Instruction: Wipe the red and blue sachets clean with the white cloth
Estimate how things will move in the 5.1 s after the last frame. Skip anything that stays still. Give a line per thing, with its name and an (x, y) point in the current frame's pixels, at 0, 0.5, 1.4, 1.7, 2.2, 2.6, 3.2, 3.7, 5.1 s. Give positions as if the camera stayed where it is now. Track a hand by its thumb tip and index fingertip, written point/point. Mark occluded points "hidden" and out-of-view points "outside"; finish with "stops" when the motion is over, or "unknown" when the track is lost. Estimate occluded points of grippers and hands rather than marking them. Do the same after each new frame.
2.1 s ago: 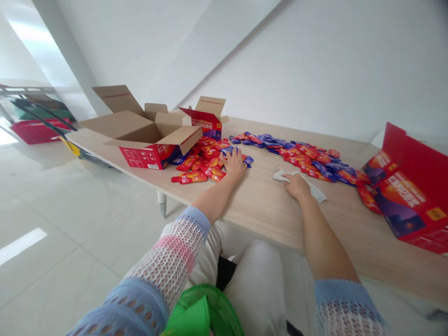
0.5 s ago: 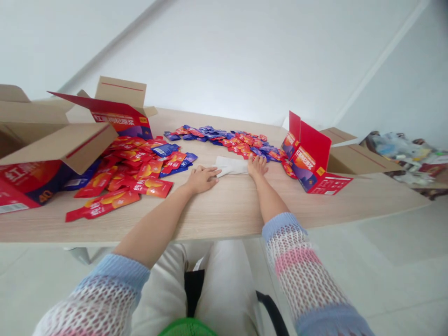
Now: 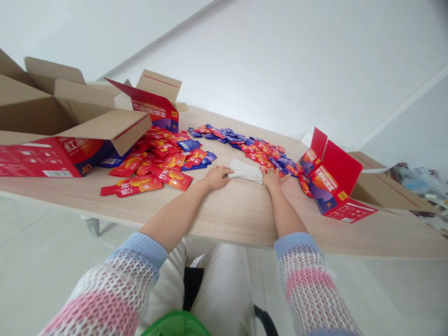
white cloth: (246, 171) (240, 170) (234, 165) (235, 166) (252, 169) (233, 183) (237, 181) (256, 180) (256, 184)
red sachet: hidden (270, 191) (232, 183) (231, 183) (235, 182) (222, 184) (227, 184) stops
left hand: (229, 179)/(233, 173) (218, 171)/(222, 169) (224, 180)/(227, 180) (225, 182)/(229, 180) (226, 185)/(231, 178) (226, 180)/(226, 178) (227, 183)/(225, 172) (229, 182)/(227, 175) (226, 192)/(227, 177)
right hand: (262, 168)/(265, 168) (271, 196)/(265, 190) (245, 168)/(240, 165) (238, 175)/(241, 166) (255, 165)/(258, 164) (231, 180)/(233, 175) (236, 178)/(235, 172) (246, 174)/(244, 172) (244, 178)/(239, 174)

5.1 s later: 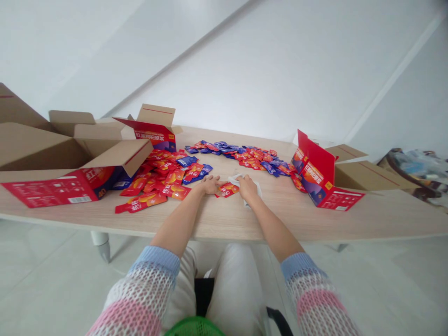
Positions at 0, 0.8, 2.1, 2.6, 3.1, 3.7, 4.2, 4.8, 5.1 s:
white cloth: (253, 188) (239, 195) (250, 188) (258, 187) (234, 187) (250, 188) (237, 192) (250, 192) (256, 188)
right hand: (241, 183)/(236, 181) (235, 188)/(228, 184) (245, 185)/(241, 181) (257, 178)/(252, 173) (234, 186)/(227, 183) (248, 182)/(245, 175) (235, 187)/(231, 176) (245, 182)/(242, 179) (253, 178)/(249, 175)

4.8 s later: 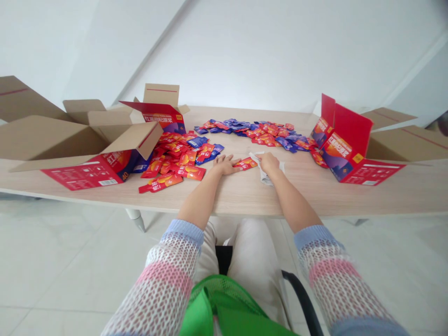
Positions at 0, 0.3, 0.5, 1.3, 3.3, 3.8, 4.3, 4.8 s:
white cloth: (264, 169) (270, 165) (259, 164) (267, 166) (267, 174) (269, 166) (257, 164) (253, 168)
left hand: (242, 170)/(240, 160) (242, 170)/(240, 160) (243, 170)/(239, 160) (242, 170)/(239, 159) (238, 169)/(238, 160) (228, 162)/(234, 162) (231, 163)/(237, 161) (236, 163)/(240, 162)
right hand: (258, 159)/(255, 157) (266, 155)/(262, 152) (257, 157)/(251, 154) (261, 157)/(259, 154) (262, 160)/(258, 155) (269, 153)/(267, 148) (254, 156)/(248, 153) (250, 165)/(242, 163)

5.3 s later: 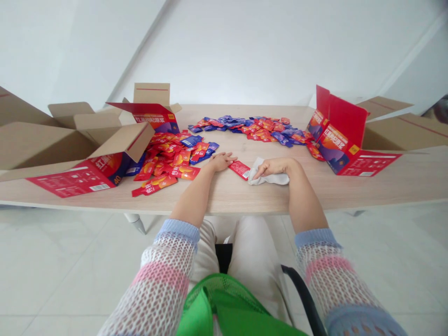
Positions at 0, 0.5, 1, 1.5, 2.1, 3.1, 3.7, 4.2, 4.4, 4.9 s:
white cloth: (266, 176) (252, 169) (266, 176) (256, 167) (262, 182) (254, 177) (260, 190) (249, 178) (247, 180) (240, 183)
red sachet: (239, 168) (243, 170) (241, 172) (244, 173) (237, 174) (236, 175) (232, 174) (229, 178) (226, 177) (224, 177)
right hand: (263, 178)/(255, 179) (244, 164)/(238, 160) (260, 179)/(254, 179) (249, 159)/(241, 157) (249, 181)/(240, 181) (241, 169)/(234, 164) (247, 190)/(238, 192) (240, 169)/(231, 166) (238, 172)/(229, 171) (228, 186)/(229, 170)

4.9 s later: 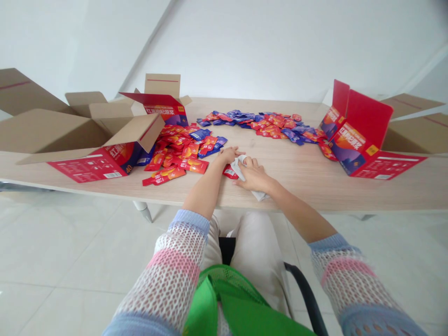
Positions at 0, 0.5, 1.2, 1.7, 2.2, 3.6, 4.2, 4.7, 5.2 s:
white cloth: (247, 178) (265, 181) (251, 181) (264, 176) (251, 170) (268, 166) (269, 166) (279, 157) (290, 152)
red sachet: (230, 172) (232, 168) (233, 160) (231, 161) (230, 162) (196, 143) (194, 146) hidden hidden
left hand: (239, 160)/(242, 153) (237, 156)/(240, 151) (227, 151)/(222, 151) unknown
right hand: (234, 180)/(236, 164) (251, 178)/(241, 176) (239, 170)/(231, 162) (253, 167)/(246, 163) (243, 161)/(239, 153) (263, 158)/(270, 153) (264, 155)/(272, 149) (282, 145)/(290, 142) (293, 137)/(300, 131)

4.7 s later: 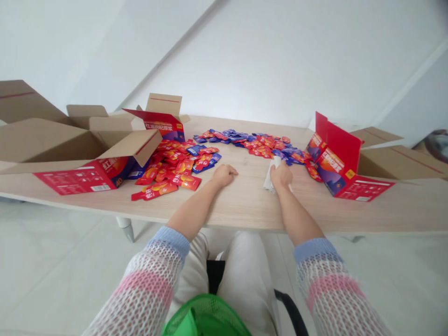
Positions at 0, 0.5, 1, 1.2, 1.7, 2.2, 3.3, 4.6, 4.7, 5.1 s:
white cloth: (271, 176) (281, 172) (276, 185) (267, 189) (251, 195) (259, 180) (248, 186) (245, 195) (247, 192) (259, 184)
blue sachet: hidden (291, 155) (260, 164) (246, 167) (231, 169) (232, 173) (234, 186) (229, 189) (232, 188) (238, 182)
left hand: (229, 177)/(238, 175) (228, 176)/(237, 176) (229, 177)/(236, 175) (232, 173)/(233, 168) (228, 167)/(225, 166) (228, 164)/(227, 161) (226, 189)/(236, 170) stops
right hand: (273, 165)/(280, 163) (283, 159)/(290, 153) (271, 171)/(271, 164) (260, 181)/(256, 171) (239, 182)/(238, 176) (262, 167)/(271, 159) (242, 176)/(236, 171) (233, 187)/(228, 181) (236, 184)/(232, 180) (248, 173)/(247, 170)

